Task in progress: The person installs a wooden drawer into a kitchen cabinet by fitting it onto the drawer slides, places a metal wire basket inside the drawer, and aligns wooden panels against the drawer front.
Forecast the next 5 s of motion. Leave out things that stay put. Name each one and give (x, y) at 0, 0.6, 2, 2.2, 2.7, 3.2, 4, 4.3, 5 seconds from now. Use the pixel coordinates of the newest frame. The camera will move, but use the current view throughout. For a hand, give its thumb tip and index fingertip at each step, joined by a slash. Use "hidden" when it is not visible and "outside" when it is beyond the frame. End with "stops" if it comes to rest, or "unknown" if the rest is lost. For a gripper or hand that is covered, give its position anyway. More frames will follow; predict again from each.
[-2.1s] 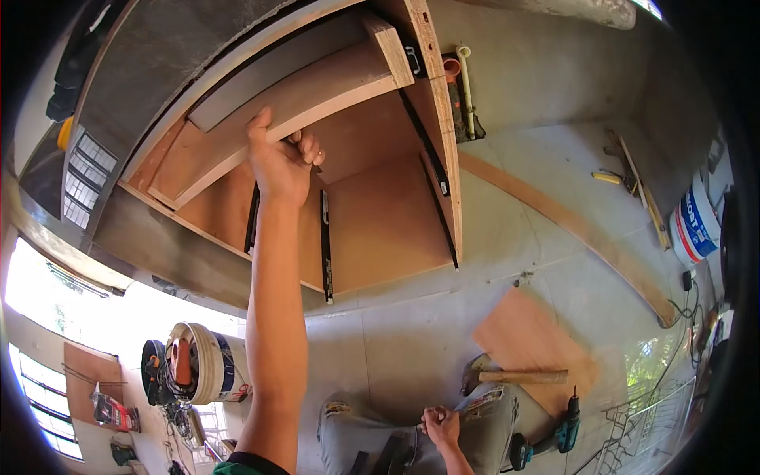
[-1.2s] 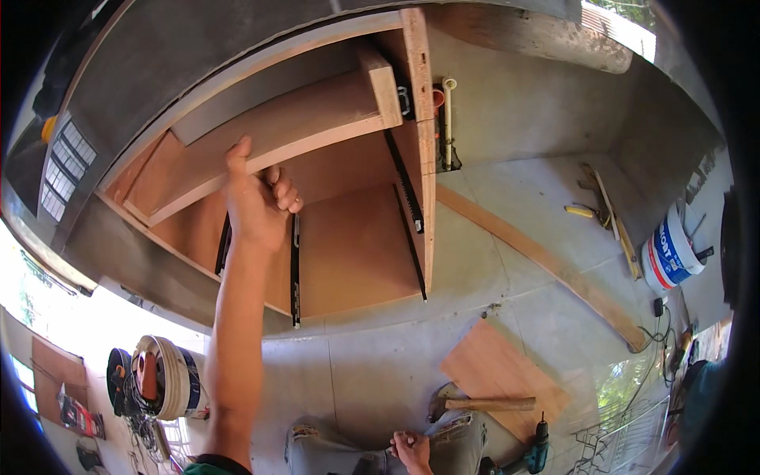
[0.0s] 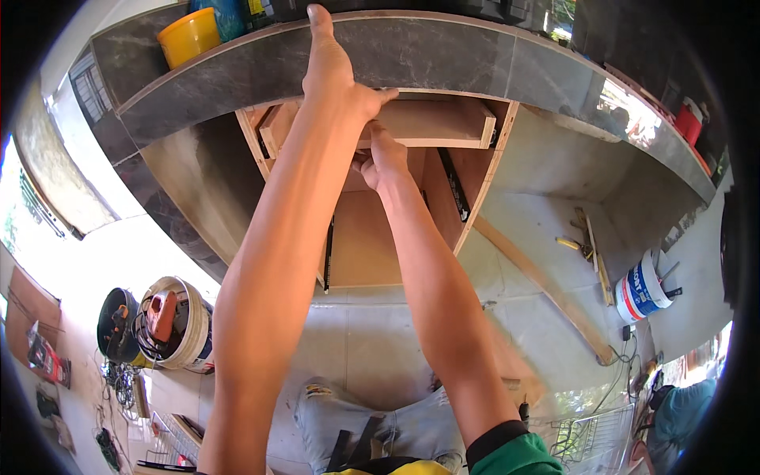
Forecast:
shallow wooden drawer with gray cutlery tray: (386, 121) (389, 126) (403, 216) (399, 233) (403, 264) (393, 252) stops
left hand: (329, 3)/(327, 63) (332, 3)/(347, 45) (330, 19)/(344, 57) (326, 22)/(344, 54) (327, 18)/(349, 73) (328, 13)/(317, 71) (367, 394)/(330, 378) (356, 394)/(317, 377) (354, 397)/(318, 379)
right hand: (371, 117)/(361, 125) (372, 128)/(368, 130) (391, 283)/(383, 267) (389, 326)/(386, 301) (386, 383)/(386, 357) (419, 411)/(426, 400) (445, 415)/(473, 396) (438, 415)/(457, 400) (437, 415)/(458, 401)

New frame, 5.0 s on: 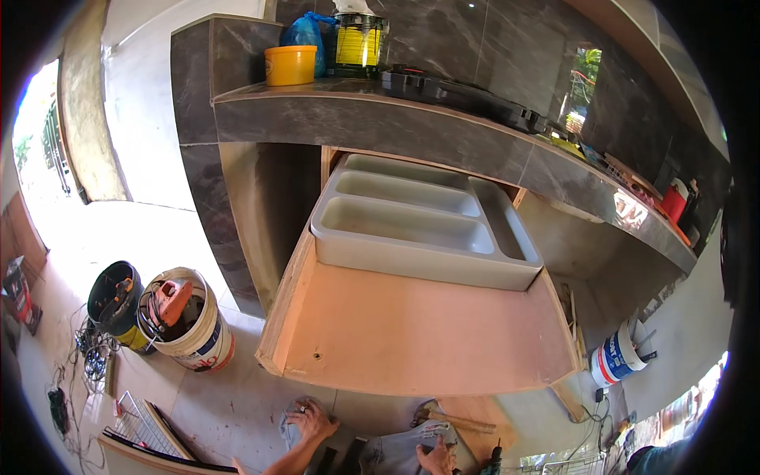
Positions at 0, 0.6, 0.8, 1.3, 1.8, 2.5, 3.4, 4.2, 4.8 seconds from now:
right hand: (415, 449)/(435, 439) (416, 448)/(443, 437) (414, 447)/(440, 433) (416, 449)/(441, 435) outside (379, 169)/(389, 165) (393, 176)/(407, 186) (390, 217)/(409, 210) (577, 280)/(583, 254)

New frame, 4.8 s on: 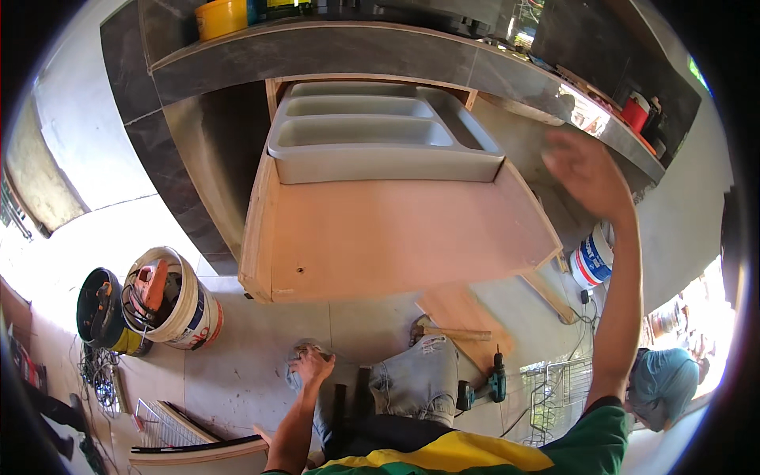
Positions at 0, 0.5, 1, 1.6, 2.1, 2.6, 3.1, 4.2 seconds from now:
shallow wooden drawer with gray cutlery tray: (389, 190) (404, 191) (416, 195) (420, 193) (412, 159) (396, 134) (396, 125) (374, 106)
left hand: (334, 359)/(307, 346) (301, 332)/(274, 314) (254, 235)/(234, 217) (248, 219)/(230, 204) (254, 197)/(239, 183) (268, 167)/(260, 158) (273, 162)/(267, 153) (280, 161)/(265, 173)
right hand: (547, 167)/(549, 144) (523, 242)/(530, 219) (527, 260)/(530, 218) (522, 256)/(527, 221) (493, 176)/(508, 164) (481, 172)/(511, 174) (393, 155)/(411, 156) (370, 133)/(390, 123)

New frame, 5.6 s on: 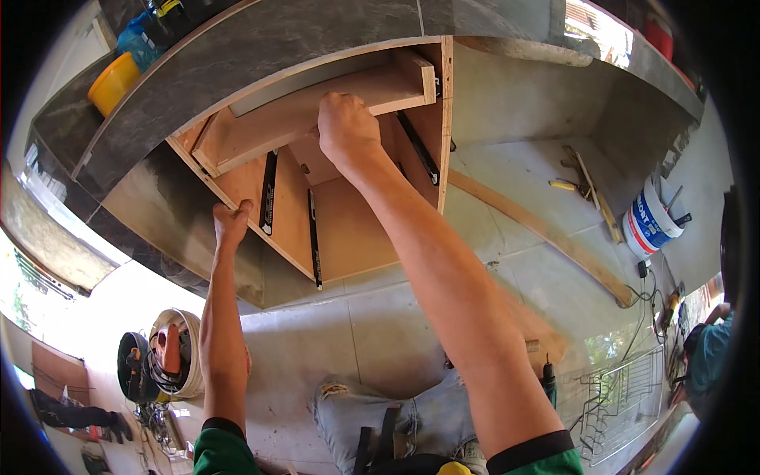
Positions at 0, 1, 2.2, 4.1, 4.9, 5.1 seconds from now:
shallow wooden drawer with gray cutlery tray: (311, 104) (191, 190) stops
wooden drawer with gray bottom and tall front panel: hidden outside outside outside (377, 366) (381, 344)
left hand: (247, 204)/(240, 213) (377, 363)/(362, 350) (373, 405)/(356, 390) outside (305, 397)/(302, 401) (314, 379)/(309, 383)
right hand: (320, 129)/(328, 117) (445, 367)/(454, 351) (432, 377)/(446, 370) outside/(228, 455) (448, 345)/(454, 340) (447, 325)/(455, 324)

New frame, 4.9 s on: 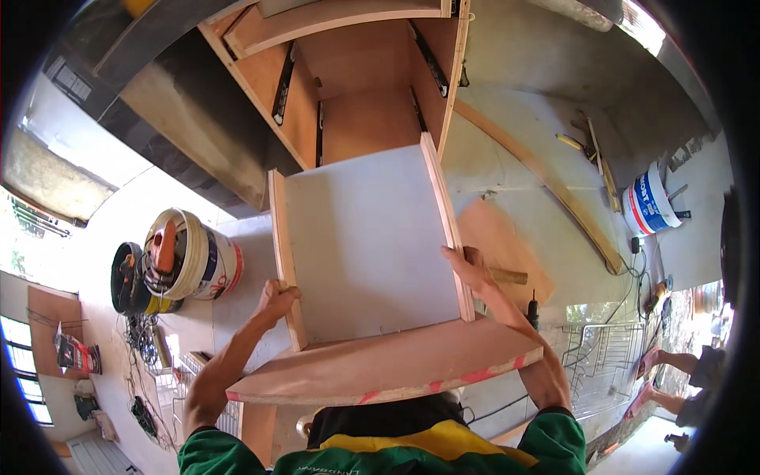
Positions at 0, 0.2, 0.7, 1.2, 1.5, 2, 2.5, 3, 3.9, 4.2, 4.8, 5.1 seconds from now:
wooden drawer with gray bottom and tall front panel: (370, 261) (376, 243) (377, 235) (391, 224) (389, 217) (386, 226) (371, 229) (376, 242) (415, 255) (398, 249) (388, 246) (384, 250)
left hand: (296, 294)/(292, 299) (306, 277)/(300, 282) (306, 267)/(303, 272) (298, 270)/(292, 273) (298, 261)/(290, 262) (287, 264)/(281, 271) (311, 257)/(307, 263) (321, 265)/(316, 268) (312, 218)/(331, 236) (318, 181)/(332, 191) (322, 182)/(330, 188) (314, 186)/(324, 193)
right hand: (442, 251)/(447, 252) (442, 236)/(449, 240) (434, 249)/(446, 253) (436, 214)/(440, 231) (436, 208)/(432, 228) (432, 206)/(428, 223) (444, 221)/(445, 228) (447, 230)/(448, 240) (464, 243)/(468, 236) (464, 241)/(467, 237) (456, 246)/(456, 242) (452, 249)/(449, 251)

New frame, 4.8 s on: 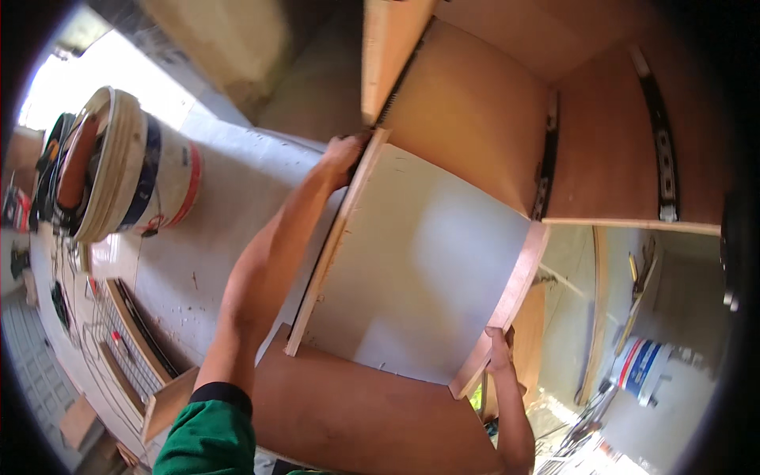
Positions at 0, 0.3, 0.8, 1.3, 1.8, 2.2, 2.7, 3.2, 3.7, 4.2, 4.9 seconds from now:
wooden drawer with gray bottom and tall front panel: (410, 279) (401, 287) (401, 289) (405, 285) (410, 300) (423, 301) (414, 298) (414, 300) (418, 295) (415, 297) (404, 275)
left hand: (367, 130)/(372, 142) (350, 125)/(358, 140) (350, 126)/(348, 137) (367, 132)/(365, 143) (376, 130)/(377, 142) (383, 128)/(378, 138) (370, 145)/(375, 146) (365, 150)/(374, 144) (376, 129)/(371, 139) (375, 130)/(369, 142) (319, 143)/(323, 152)
right hand: (487, 326)/(486, 313) (480, 325)/(471, 315) (473, 323)/(478, 304) (492, 335)/(497, 320) (503, 329)/(498, 319) (505, 330)/(504, 321) (504, 331)/(505, 316) (505, 329)/(504, 312) (504, 329)/(503, 313) (506, 325)/(498, 318) (473, 316)/(479, 299)

